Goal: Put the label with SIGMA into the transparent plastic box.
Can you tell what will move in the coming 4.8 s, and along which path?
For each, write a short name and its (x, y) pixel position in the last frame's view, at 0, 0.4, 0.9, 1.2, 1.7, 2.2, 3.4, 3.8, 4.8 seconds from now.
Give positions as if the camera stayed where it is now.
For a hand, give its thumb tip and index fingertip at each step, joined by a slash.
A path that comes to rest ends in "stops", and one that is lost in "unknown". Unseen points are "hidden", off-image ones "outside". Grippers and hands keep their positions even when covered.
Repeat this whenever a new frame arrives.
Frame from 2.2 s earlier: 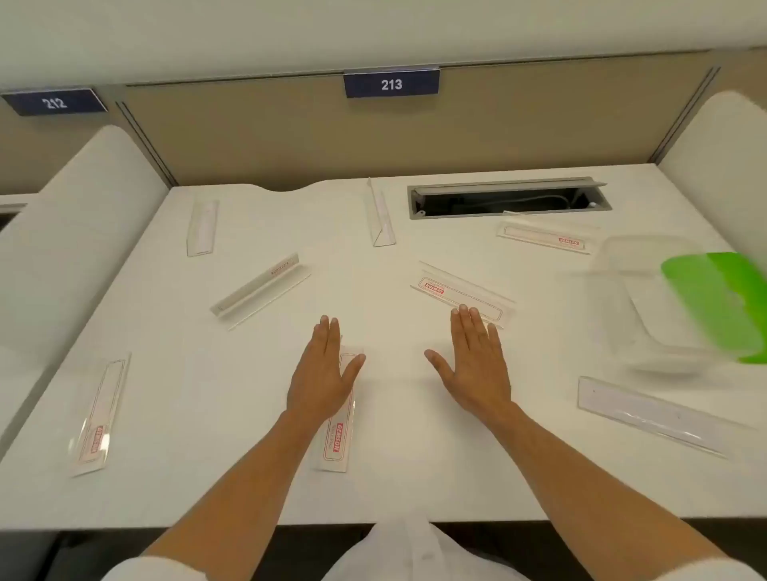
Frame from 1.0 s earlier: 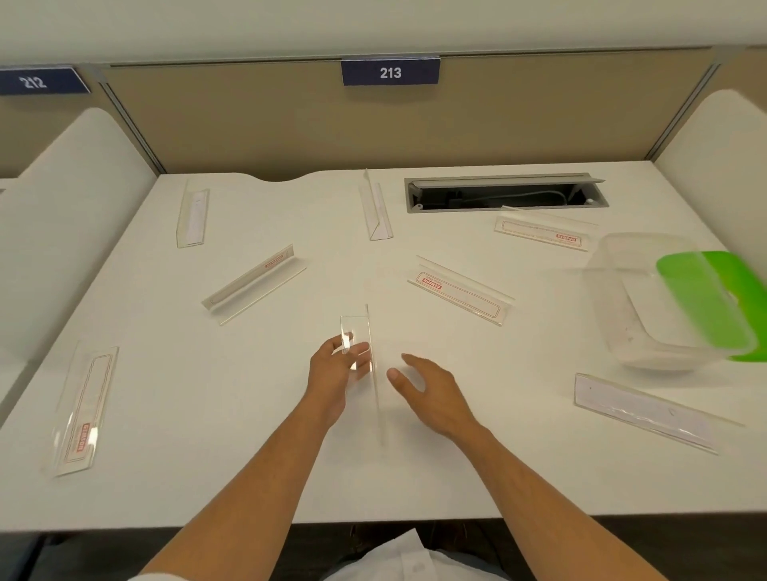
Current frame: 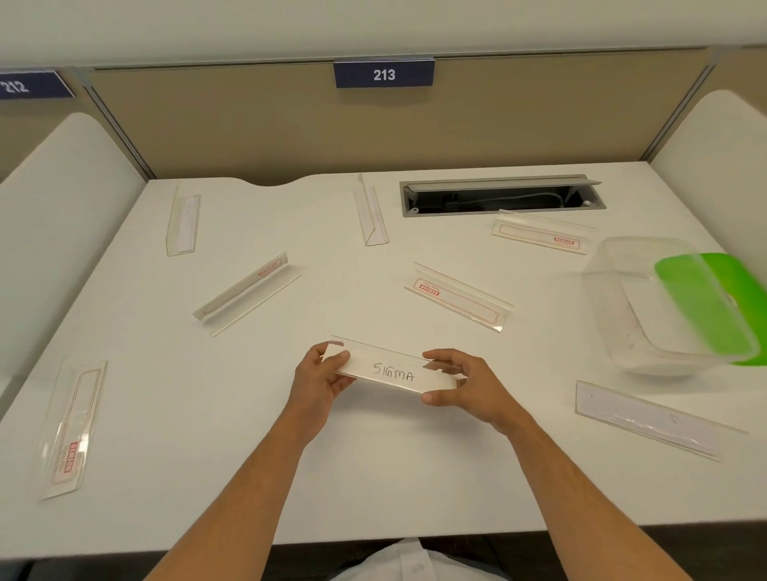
clear label holder marked SIGMA: (393, 369) (403, 378) (405, 376) (409, 376) (426, 375) (480, 340) (654, 293) (636, 298) (625, 310)
left hand: (347, 356)/(345, 346) (359, 377)/(352, 364) (360, 374)/(354, 364) (362, 372)/(359, 363) (372, 364)/(374, 359) (407, 349)/(397, 333) (474, 369)/(453, 337) stops
right hand: (422, 402)/(423, 358) (438, 406)/(435, 359) (446, 375)/(446, 355) (451, 373)/(452, 364) (467, 372)/(468, 363) (527, 355)/(532, 346) (678, 309)/(700, 315) (653, 317)/(676, 319) (641, 333)/(659, 329)

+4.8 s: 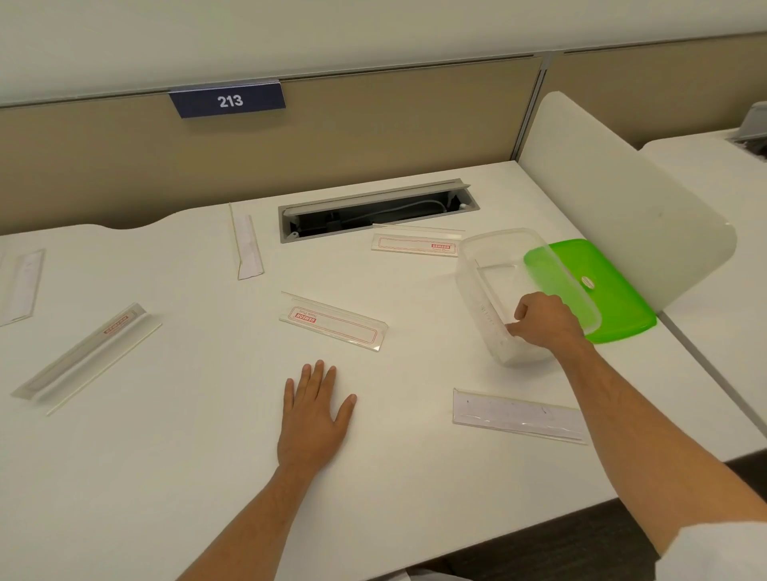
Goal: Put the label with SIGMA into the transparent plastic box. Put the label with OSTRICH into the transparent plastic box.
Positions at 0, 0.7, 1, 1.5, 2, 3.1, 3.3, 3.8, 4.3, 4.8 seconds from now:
clear label holder marked OSTRICH: (334, 321) (334, 321) (333, 320) (332, 325) (329, 345) (307, 326) (314, 339) (330, 367) (341, 369) (345, 369)
left hand: (348, 395)/(328, 365) (348, 395)/(328, 364) (348, 394)/(329, 364) (348, 394)/(323, 360) (298, 369)/(263, 359) (300, 388)/(281, 350) (288, 399)/(277, 356) (281, 406)/(287, 359) (291, 401)/(300, 356) (293, 399)/(301, 356)
right hand: (505, 329)/(520, 323) (390, 306)/(399, 292) (374, 328)/(378, 315) (382, 326)/(377, 334) (383, 351)/(376, 351) (366, 332)/(362, 326) (373, 319)/(370, 313) (378, 342)/(373, 342) (386, 359)/(381, 338) (390, 387)/(380, 344)

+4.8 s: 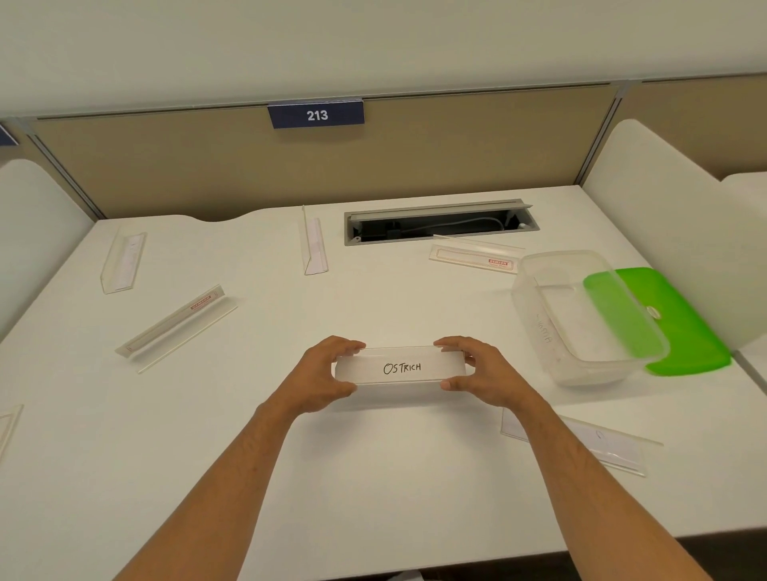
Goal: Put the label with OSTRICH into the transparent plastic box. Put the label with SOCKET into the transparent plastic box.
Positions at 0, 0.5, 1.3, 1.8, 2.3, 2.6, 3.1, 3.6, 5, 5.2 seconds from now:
clear label holder marked OSTRICH: (401, 365) (425, 359) (558, 271) (587, 296) (557, 313) (551, 321) (551, 327) stops
clear label holder marked SOCKET: (579, 440) (579, 440) (579, 440) (579, 440) (579, 440) (579, 440) (579, 440) (579, 440) (384, 372) (376, 374)
left hand: (352, 387)/(362, 348) (380, 377)/(379, 330) (420, 372)/(405, 343) (419, 372)/(405, 343) (420, 372)/(404, 345) (420, 372)/(405, 344) (420, 371)/(404, 345) (420, 372)/(403, 344) (377, 435)/(367, 384) (368, 443)/(366, 403)
right hand: (443, 388)/(437, 346) (465, 380)/(462, 338) (572, 312)/(608, 283) (592, 325)/(633, 309) (559, 346)/(595, 330) (557, 351)/(587, 338) (564, 342)/(585, 344) (519, 354)/(516, 348) (418, 319)/(411, 317) (416, 326)/(408, 322)

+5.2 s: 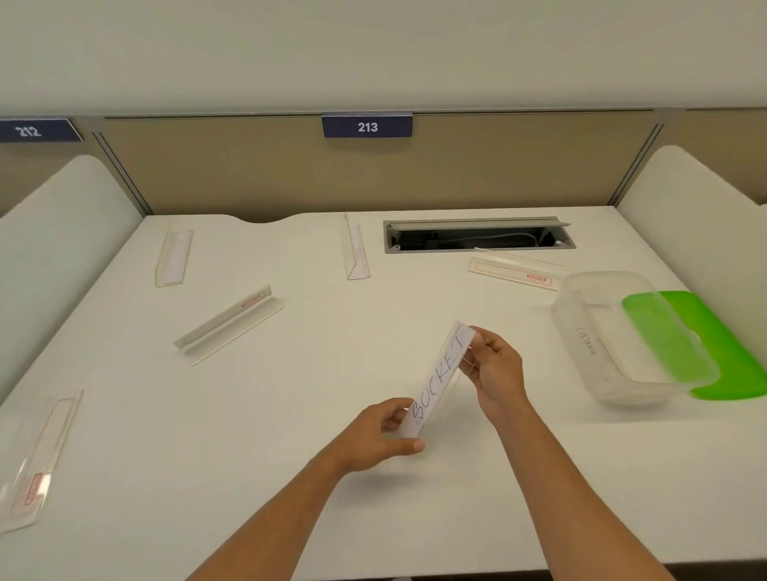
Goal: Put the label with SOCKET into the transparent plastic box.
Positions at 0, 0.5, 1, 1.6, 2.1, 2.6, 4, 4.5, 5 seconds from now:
clear label holder marked SOCKET: (437, 381) (420, 373) (397, 382) (391, 386) (402, 386) (430, 381) (630, 310) (612, 322) (601, 326)
left hand: (426, 447)/(419, 408) (383, 424)/(378, 381) (352, 416)/(352, 373) (342, 417)/(347, 373) (353, 412)/(359, 370) (378, 403)/(386, 362) (429, 398)/(407, 363) stops
right hand: (472, 336)/(463, 332) (481, 328)/(453, 338) (441, 369)/(436, 357) (423, 408)/(425, 368) (433, 407)/(432, 363) (462, 408)/(464, 369) (628, 342)/(674, 335) (607, 351)/(650, 349) (603, 357)/(639, 357)

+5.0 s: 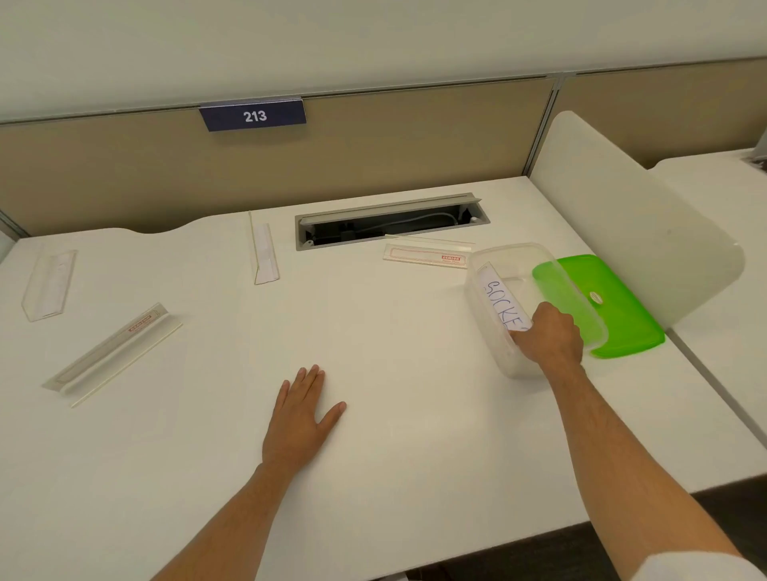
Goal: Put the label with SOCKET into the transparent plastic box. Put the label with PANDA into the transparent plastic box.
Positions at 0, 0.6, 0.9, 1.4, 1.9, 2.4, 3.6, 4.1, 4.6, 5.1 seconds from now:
clear label holder marked PANDA: outside outside outside outside outside outside (45, 414) (158, 379) (201, 384) (252, 390)
left hand: (339, 402)/(316, 369) (340, 402)/(319, 370) (327, 412)/(314, 382) (240, 433)/(222, 403) (75, 479)/(50, 464) outside (7, 448)/outside (147, 413)/(137, 389) (126, 374)/(185, 372) (193, 387)/(199, 384)
right hand: (505, 332)/(538, 328) (520, 322)/(536, 328) (433, 305)/(450, 297) (279, 368)/(307, 331) (180, 420)/(204, 373) (147, 438)/(174, 392) (154, 416)/(176, 388) (144, 439)/(164, 408) (224, 428)/(232, 388) (288, 415)/(289, 370)

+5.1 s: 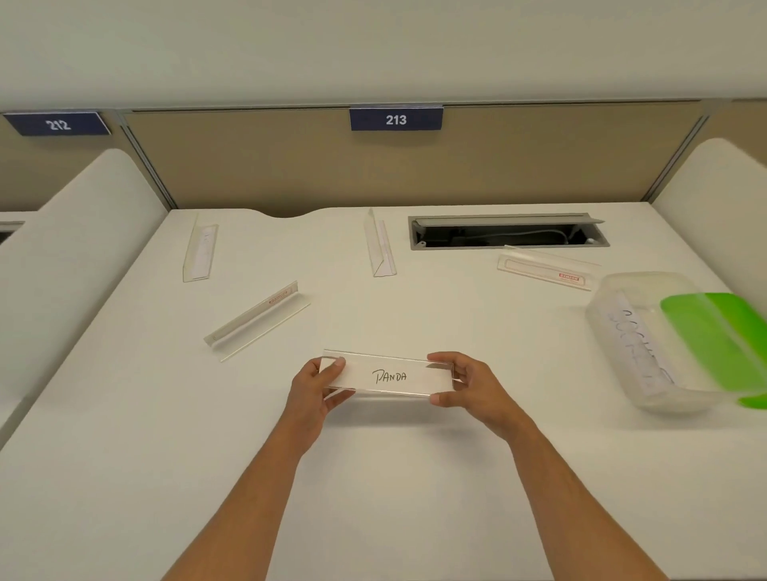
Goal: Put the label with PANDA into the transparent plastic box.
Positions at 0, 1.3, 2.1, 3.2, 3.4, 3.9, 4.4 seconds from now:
clear label holder marked PANDA: (388, 375) (437, 382) (522, 366) (687, 319) (681, 329) (666, 338) (662, 343)
left hand: (344, 363)/(344, 361) (390, 370)/(391, 368) (454, 361)/(447, 350) (464, 387)/(452, 356) stops
right hand: (430, 405)/(429, 362) (484, 377)/(476, 372) (576, 376)/(573, 368) (727, 338)/(741, 338) (715, 345)/(732, 344) (701, 374)/(714, 366) (686, 361)/(706, 363)

